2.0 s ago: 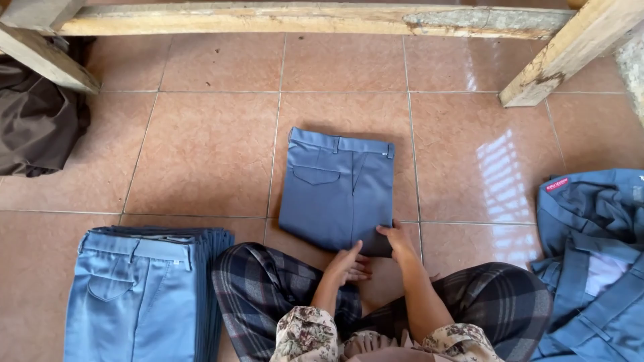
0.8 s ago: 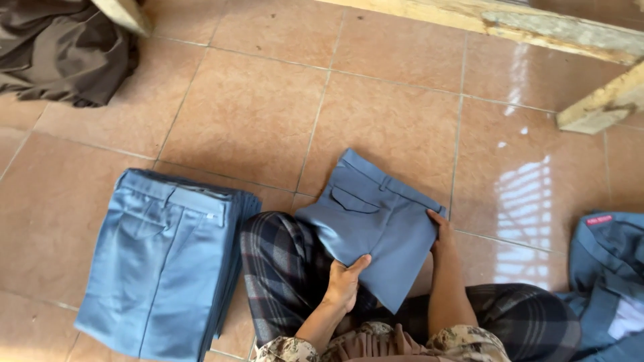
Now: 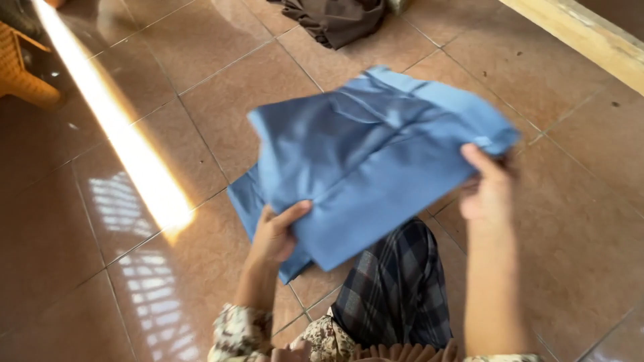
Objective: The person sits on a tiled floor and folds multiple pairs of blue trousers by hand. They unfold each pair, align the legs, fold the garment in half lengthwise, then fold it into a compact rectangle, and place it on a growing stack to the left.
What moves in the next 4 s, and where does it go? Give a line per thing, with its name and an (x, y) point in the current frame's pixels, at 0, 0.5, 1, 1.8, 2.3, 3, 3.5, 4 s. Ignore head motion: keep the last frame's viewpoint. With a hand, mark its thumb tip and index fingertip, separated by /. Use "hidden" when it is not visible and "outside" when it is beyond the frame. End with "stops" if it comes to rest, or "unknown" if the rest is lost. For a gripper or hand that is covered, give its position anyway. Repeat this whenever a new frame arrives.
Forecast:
blue trousers (first pair): (372, 161) (307, 190) (307, 189) (411, 193) stops
left hand: (312, 203)/(302, 182) (267, 234)/(252, 223) (254, 225)/(228, 208) (423, 203)/(417, 173) (514, 266)/(514, 237) outside outside outside
right hand: (462, 131)/(492, 122) (371, 191)/(398, 168) (379, 196)/(398, 179) (441, 202)/(461, 180) (537, 284)/(571, 273) outside outside outside

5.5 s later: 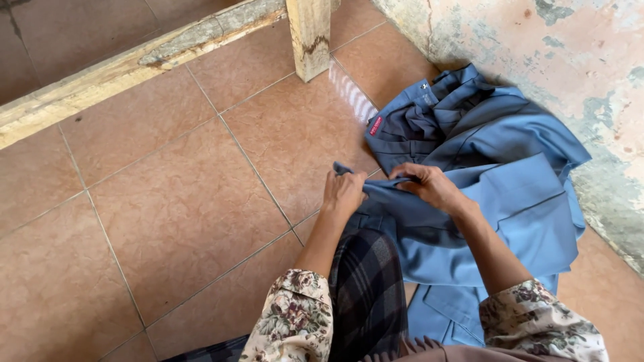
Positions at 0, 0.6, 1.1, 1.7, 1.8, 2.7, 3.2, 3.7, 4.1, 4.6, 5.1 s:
blue trousers (second pair): (473, 216) (436, 203) (330, 164) (231, 214) (228, 216) (198, 237) (166, 282) (148, 287) (146, 280) (89, 262) (143, 280)
left hand: (364, 196)/(364, 180) (312, 181)/(307, 174) (230, 189)/(230, 193) (155, 294)/(164, 294) (150, 300)/(159, 299) (190, 259)/(180, 258) (122, 322)/(106, 325) (171, 279)/(199, 292) (144, 273)/(158, 281) outside/(14, 303) (95, 345)/(90, 345)
right hand: (399, 184)/(389, 176) (435, 174)/(443, 173) (380, 158)/(382, 159) (286, 226)/(289, 226) (284, 227)/(285, 228) (273, 262)/(274, 260) (264, 257)/(265, 260) (253, 263)/(249, 266) (291, 261)/(287, 250) (279, 178)/(270, 175) (299, 224)/(297, 227)

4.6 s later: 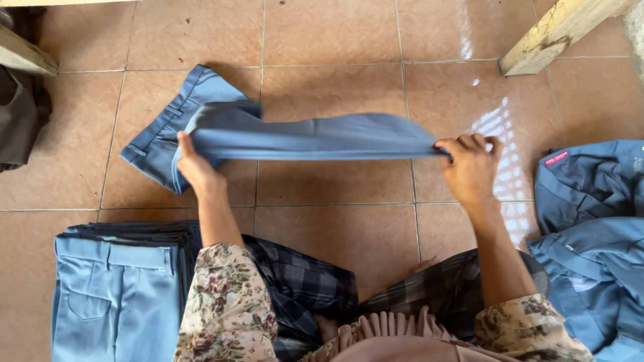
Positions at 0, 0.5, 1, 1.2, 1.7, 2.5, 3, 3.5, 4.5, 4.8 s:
blue trousers (second pair): (272, 136) (268, 172) (267, 173) (267, 172) (266, 171) (268, 174) (268, 174) (268, 174) (311, 180) (354, 180)
left hand: (183, 120)/(193, 133) (204, 200)/(200, 197) (286, 216)/(290, 216) (285, 216)/(286, 213) (281, 220)/(285, 221) (290, 170)/(275, 157) (294, 162)/(283, 145) (315, 184)/(306, 169) (369, 196)/(362, 187) (444, 221)/(433, 209)
right hand: (442, 156)/(438, 148) (412, 206)/(405, 207) (400, 209)/(408, 214) (396, 199)/(407, 201) (400, 212)/(408, 213) (382, 175)/(390, 161) (375, 171)/(383, 154) (371, 188)/(375, 171) (456, 170)/(461, 152) (528, 178)/(527, 168)

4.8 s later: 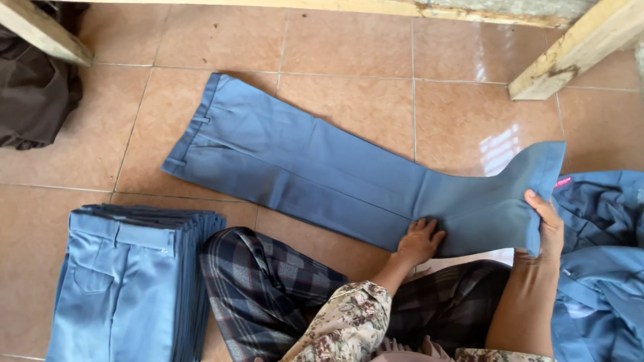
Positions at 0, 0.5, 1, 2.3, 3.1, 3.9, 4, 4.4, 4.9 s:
blue trousers (second pair): (357, 181) (324, 169) (317, 176) (316, 171) (314, 170) (345, 182) (346, 182) (347, 187) (356, 191)
left hand: (443, 232)/(434, 220) (355, 183)/(367, 189) (328, 195)/(323, 185) (343, 177)/(335, 159) (327, 202)/(322, 184) (343, 178)/(353, 182) (301, 164)/(318, 176) (297, 188)/(290, 184) (300, 206)/(292, 206)
right hand: (526, 192)/(526, 183) (393, 184)/(405, 164) (375, 206)/(376, 192) (411, 187)/(420, 175) (424, 202)/(434, 202) (363, 169)/(380, 147) (340, 173)/(357, 149) (379, 215)/(390, 200) (394, 211)/(402, 195)

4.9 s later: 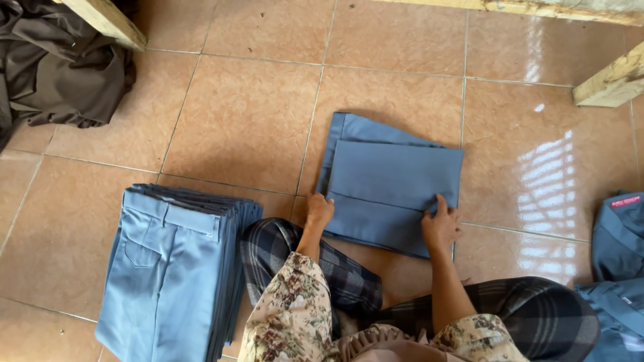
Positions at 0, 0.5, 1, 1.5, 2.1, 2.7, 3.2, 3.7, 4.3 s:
blue trousers (second pair): (389, 188) (396, 189) (392, 186) (392, 186) (392, 186) (396, 190) (388, 197) (344, 190) (379, 172)
left hand: (330, 198)/(322, 198) (331, 206)/(322, 199) (365, 195)/(358, 179) (356, 195)/(349, 177) (356, 193)/(350, 175) (343, 203)/(321, 191) (354, 203)/(339, 207) (361, 165)/(331, 166) (361, 199)/(359, 207)
right hand: (428, 212)/(439, 197) (439, 207)/(448, 194) (416, 199)/(423, 184) (372, 185)/(378, 167) (414, 186)/(427, 171) (430, 222)/(449, 203) (410, 255)/(418, 214) (380, 223)/(390, 218) (405, 217)/(421, 209)

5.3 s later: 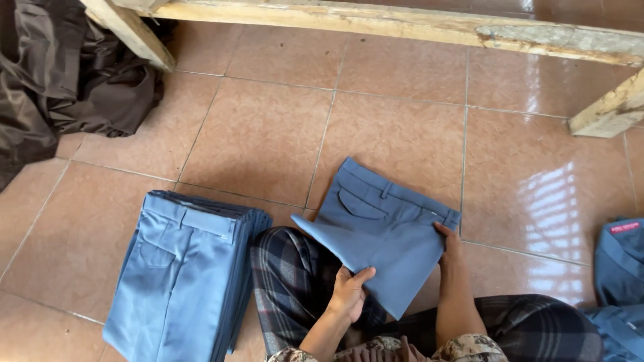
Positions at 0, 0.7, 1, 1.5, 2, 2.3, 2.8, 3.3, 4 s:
blue trousers (second pair): (382, 233) (233, 227) (165, 290) (187, 282) (174, 288) (174, 288) (174, 288) (174, 288) hidden
left hand: (374, 265)/(366, 252) (184, 296)/(181, 279) outside/(145, 358) (178, 355)/(162, 351) (150, 355)/outside (216, 284)/(181, 276) (258, 243)/(226, 230) (337, 219)/(311, 194) (604, 287)/(611, 250)
right hand: (433, 221)/(433, 219) (296, 147)/(305, 127) (216, 232)/(230, 210) (239, 245)/(248, 223) (234, 236)/(229, 208) (217, 264)/(206, 238) (254, 234)/(249, 208) (344, 211)/(350, 187) (611, 287)/outside

